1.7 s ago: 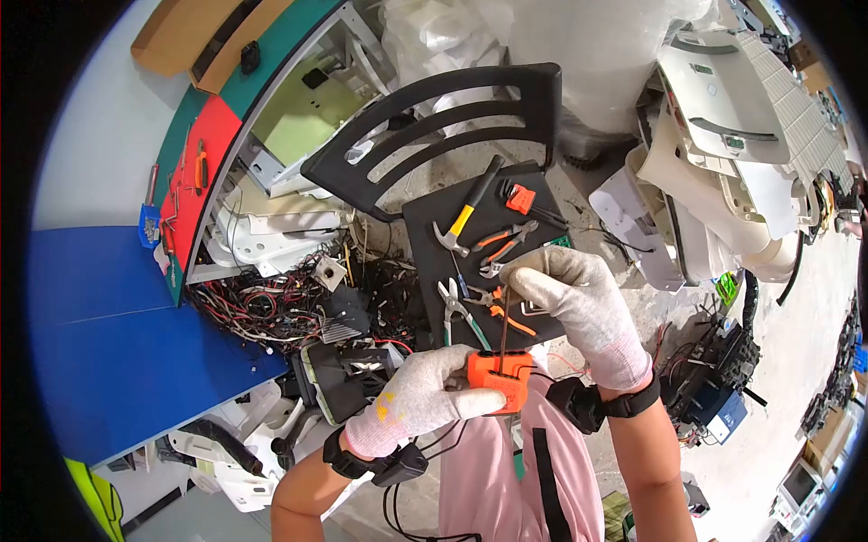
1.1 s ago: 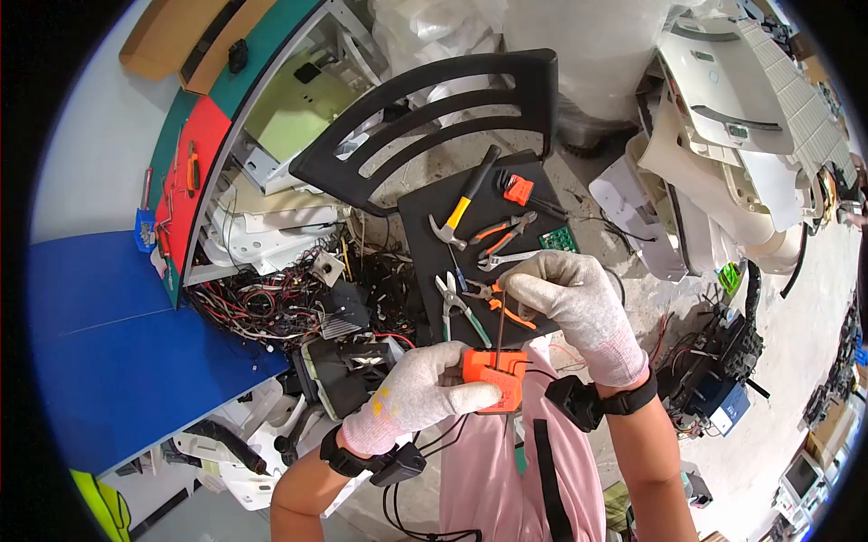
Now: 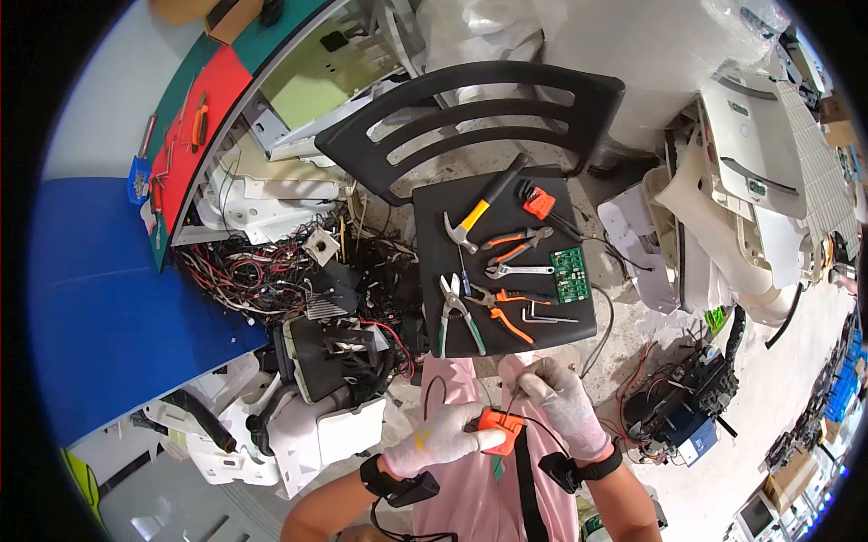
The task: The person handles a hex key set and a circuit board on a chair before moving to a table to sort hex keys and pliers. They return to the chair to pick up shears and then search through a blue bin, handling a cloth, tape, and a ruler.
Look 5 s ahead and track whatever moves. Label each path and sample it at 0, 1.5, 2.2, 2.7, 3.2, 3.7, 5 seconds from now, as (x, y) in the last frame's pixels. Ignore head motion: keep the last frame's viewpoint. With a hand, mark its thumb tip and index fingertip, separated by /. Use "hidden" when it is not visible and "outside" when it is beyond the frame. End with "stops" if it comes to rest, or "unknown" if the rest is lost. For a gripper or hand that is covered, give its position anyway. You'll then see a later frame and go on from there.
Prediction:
orange hex key holder: (499, 431) (344, 323) (302, 276) (227, 239) (197, 110) (221, 84) (221, 85)
thin dark hex key: (511, 401) hidden hidden hidden hidden (239, 83) hidden
left hand: (503, 438)/(495, 426) (331, 329)/(330, 305) (296, 293)/(288, 263) (220, 248)/(228, 219) (197, 184)/(179, 166) (194, 179)/(181, 164) (173, 140)/(172, 144)
right hand: (524, 378)/(522, 382) (525, 314)/(521, 307) (314, 270)/(305, 248) (233, 216)/(224, 211) (206, 89)/(209, 86) (227, 68)/(231, 67) (255, 43)/(252, 36)

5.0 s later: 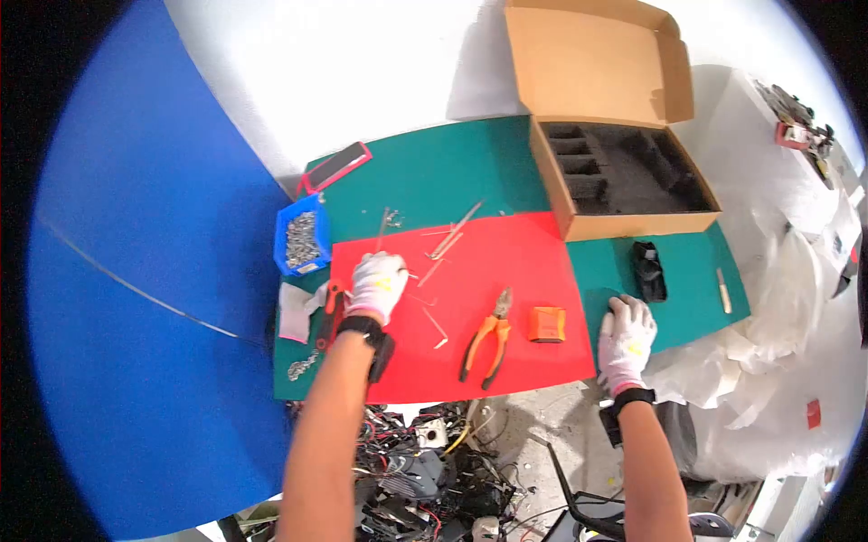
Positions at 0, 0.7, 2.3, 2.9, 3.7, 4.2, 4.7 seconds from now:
left hand: (403, 270)/(396, 270) (400, 270)/(399, 265) outside unknown
right hand: (613, 316)/(617, 302) (612, 316)/(616, 301) outside unknown

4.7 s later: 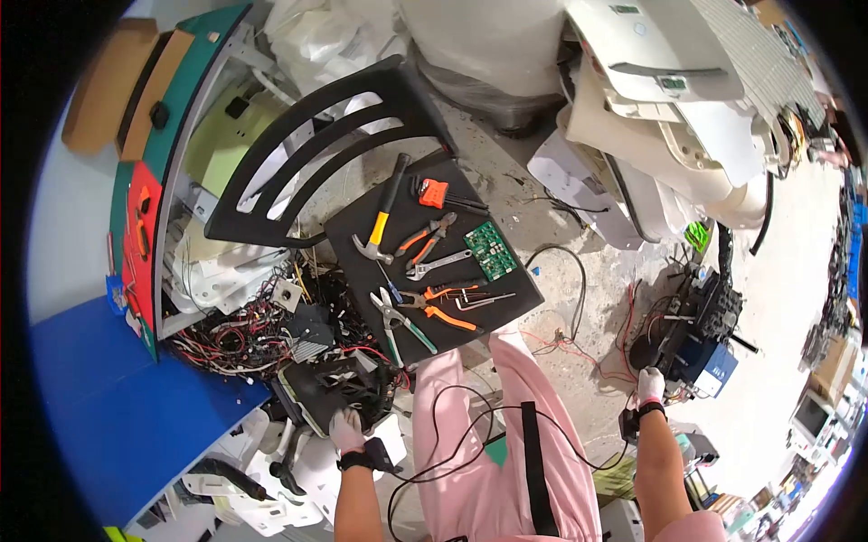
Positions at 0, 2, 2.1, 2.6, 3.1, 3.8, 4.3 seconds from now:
left hand: (347, 413)/(345, 410) (696, 374)/(704, 356) (711, 362)/(718, 345) (755, 399)/(748, 396) (720, 464)/(713, 460) (660, 498)/(655, 495) (639, 530)/(636, 527)
right hand: (645, 370)/(644, 370) outside/(569, 541) outside outside outside outside outside

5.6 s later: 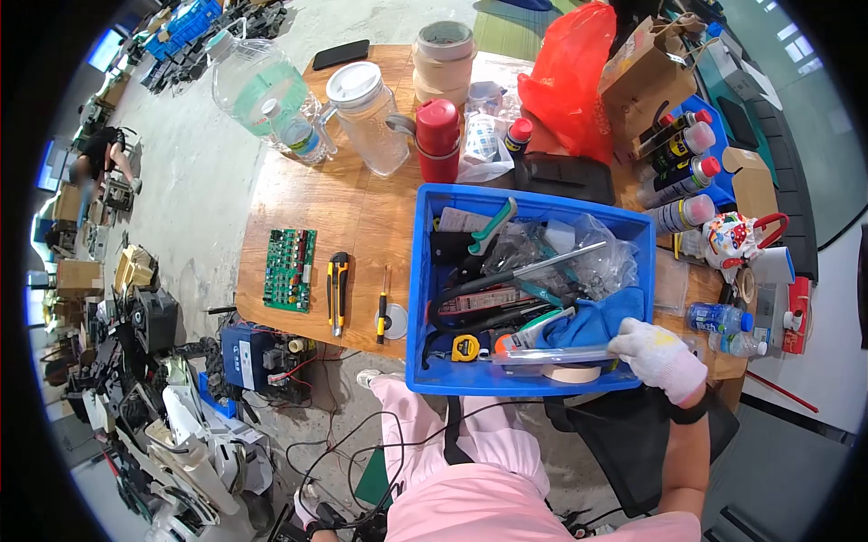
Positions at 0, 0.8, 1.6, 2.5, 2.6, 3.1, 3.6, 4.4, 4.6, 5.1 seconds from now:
caliper in clear and blue case: (556, 356) (525, 336) (534, 340) (545, 335) (551, 335) (554, 336) (521, 343) stops
green-handled shears: (536, 290) hidden (529, 296) (522, 271) (524, 280) (510, 272) stops
hacksaw with black handle: (518, 272) (518, 272) (487, 330) (471, 339) (466, 348) (464, 352) hidden hidden hidden hidden
left hand: (307, 494)/(315, 492) (302, 484)/(307, 480) (292, 478)/(297, 475) (310, 495)/(319, 491) (308, 497)/(317, 492) (301, 477)/(309, 476) (312, 485)/(322, 483) (334, 486)/(342, 482) stops
right hand: (622, 355)/(614, 352) (558, 291)/(546, 262) (561, 326)/(552, 295) (489, 327)/(488, 323) (493, 335)/(490, 329) (492, 343)/(483, 327) (501, 329)/(491, 321) (442, 294)/(446, 295) (440, 299)/(444, 298) (460, 276)/(464, 281)

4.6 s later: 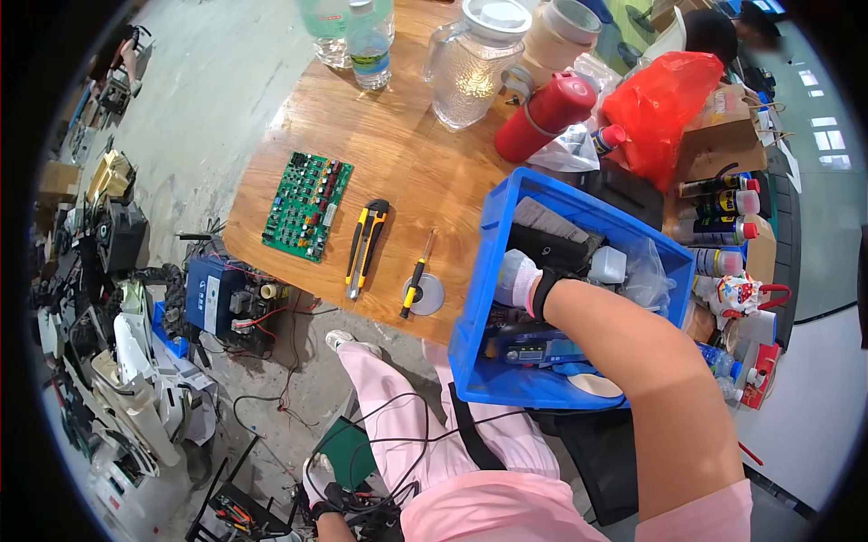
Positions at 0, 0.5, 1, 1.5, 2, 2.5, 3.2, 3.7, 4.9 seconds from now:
caliper in clear and blue case: (553, 351) (553, 351) (553, 351) (553, 351) (553, 351) (591, 368) (605, 368) (602, 371) (620, 365)
green-handled shears: (655, 290) (655, 290) (655, 290) (605, 316) (628, 257) (619, 246) stops
short silver hex key: (526, 280) (526, 277) (576, 263) hidden hidden hidden hidden hidden hidden
hex key set in black holder: hidden hidden hidden hidden hidden hidden hidden (565, 328) (587, 339)
left hand: (305, 458)/(313, 455) (304, 459)/(310, 454) (292, 440)/(297, 438) (267, 408)/(272, 400) (478, 360)/(481, 334) (519, 329)/(520, 314) (520, 320)/(515, 318) (550, 332)/(540, 326) (568, 309)/(553, 304)
right hand: (483, 281)/(484, 281) (550, 269)/(548, 274) (588, 272)/(587, 253) (612, 339)/(609, 308) (664, 272)/(669, 246) (567, 384)/(557, 364) (583, 399)/(580, 386) (582, 403)/(576, 388) (598, 379)/(577, 388)

